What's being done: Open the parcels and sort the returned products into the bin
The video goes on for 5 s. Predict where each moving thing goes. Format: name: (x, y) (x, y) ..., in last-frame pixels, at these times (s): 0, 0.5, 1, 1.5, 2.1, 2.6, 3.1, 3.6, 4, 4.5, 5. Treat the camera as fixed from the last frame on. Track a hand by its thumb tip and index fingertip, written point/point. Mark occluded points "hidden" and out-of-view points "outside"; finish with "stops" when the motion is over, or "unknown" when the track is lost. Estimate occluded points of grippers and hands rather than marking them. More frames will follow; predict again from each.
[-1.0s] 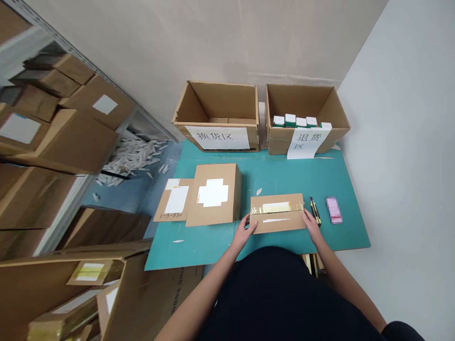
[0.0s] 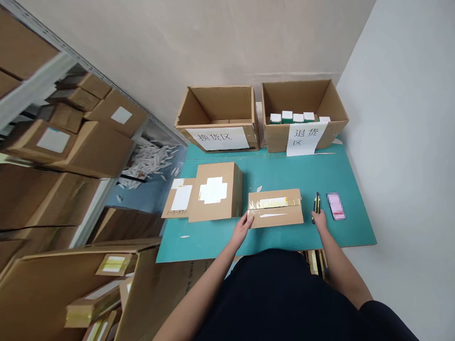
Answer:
yellow and black utility knife: (316, 207) (291, 203) (272, 208) (270, 209) (268, 210) (269, 208) (289, 208) (314, 208) (317, 209) (326, 213) (324, 212)
left hand: (253, 216)/(253, 210) (257, 218)/(254, 211) (257, 217)/(256, 212) (258, 214)/(256, 209) (258, 214)/(256, 210) (257, 214)/(256, 210) (257, 214)/(256, 210) (256, 214)/(255, 211) (256, 215)/(255, 211) (256, 214)/(255, 211) (263, 215)/(258, 198)
right hand: (310, 208)/(313, 209) (294, 210)/(291, 202) (278, 211)/(266, 206) (278, 210)/(264, 207) (279, 210)/(264, 208) (279, 208)/(264, 208) (299, 207)/(285, 208) (331, 209)/(308, 207) (337, 212)/(314, 208) (343, 216)/(323, 210) (328, 219)/(324, 208)

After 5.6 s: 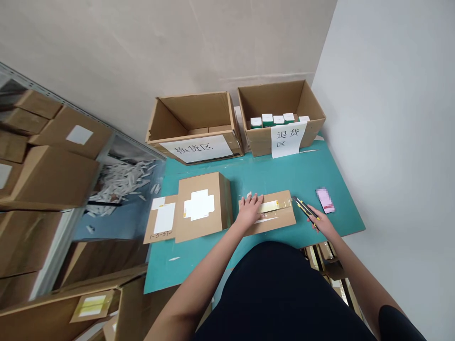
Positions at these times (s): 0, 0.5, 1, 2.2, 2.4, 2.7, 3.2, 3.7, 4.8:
yellow and black utility knife: (306, 210) (305, 209) (303, 211) (303, 213) (303, 214) (304, 216) (305, 213) (289, 223) (303, 213)
right hand: (308, 215)/(307, 205) (307, 214)/(305, 204) (304, 217)/(303, 207) (305, 218)/(305, 208) (306, 218)/(304, 209) (306, 221)/(304, 210) (307, 220)/(306, 210) (295, 229)/(293, 219) (306, 218)/(304, 207)

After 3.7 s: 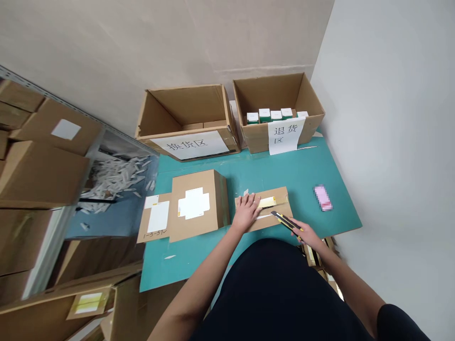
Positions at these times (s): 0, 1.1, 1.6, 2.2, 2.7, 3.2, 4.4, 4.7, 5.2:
yellow and black utility knife: (287, 222) (301, 211) (301, 214) (302, 218) (298, 212) (300, 211) (300, 212) (301, 215) (301, 216)
right hand: (293, 228)/(290, 217) (304, 216)/(301, 205) (302, 221)/(301, 209) (304, 226)/(302, 213) (301, 219)/(299, 207) (301, 217)/(301, 206) (300, 219)/(300, 207) (301, 222)/(300, 210) (302, 224)/(301, 211)

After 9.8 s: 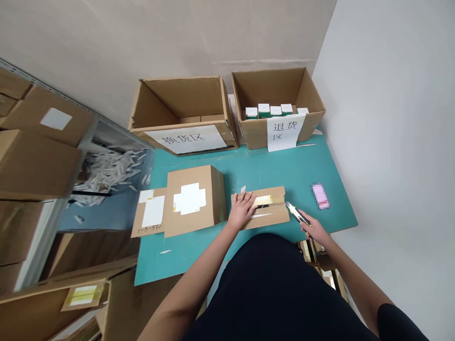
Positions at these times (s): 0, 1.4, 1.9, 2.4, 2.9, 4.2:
yellow and black utility knife: (298, 215) (296, 217) (302, 212) (300, 209) (296, 199) (290, 182)
left hand: (255, 205)/(256, 196) (255, 206)/(257, 197) (255, 207)/(257, 197) (256, 208)/(258, 196) (256, 203)/(253, 192) (249, 219)/(238, 205)
right hand: (300, 223)/(298, 209) (297, 225)/(296, 212) (302, 219)/(304, 209) (299, 216)/(300, 213) (294, 202)/(295, 202) (288, 187)/(290, 185)

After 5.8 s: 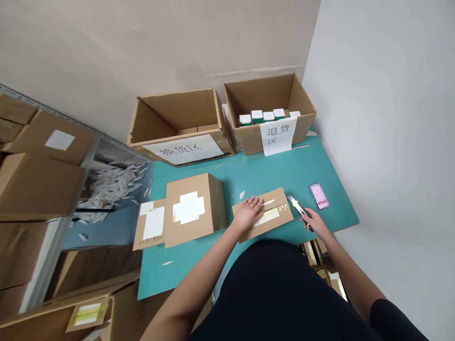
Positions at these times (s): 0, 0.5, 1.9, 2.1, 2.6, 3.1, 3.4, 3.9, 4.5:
yellow and black utility knife: (300, 209) (300, 210) (304, 212) (304, 212) (304, 213) (305, 217) (305, 217) (308, 220) (298, 208)
left hand: (261, 212)/(263, 201) (261, 211)/(264, 203) (271, 225)/(269, 209) (274, 233)/(270, 209) (273, 232)/(271, 211) (273, 233)/(271, 214) (273, 232)/(272, 214) (273, 230)/(271, 211) (261, 222)/(258, 205)
right hand: (300, 215)/(300, 211) (301, 215)/(298, 205) (306, 218)/(301, 207) (306, 217)/(301, 207) (307, 218)/(302, 208) (308, 224)/(303, 212) (306, 223)/(301, 212) (309, 226)/(306, 215) (295, 211)/(298, 212)

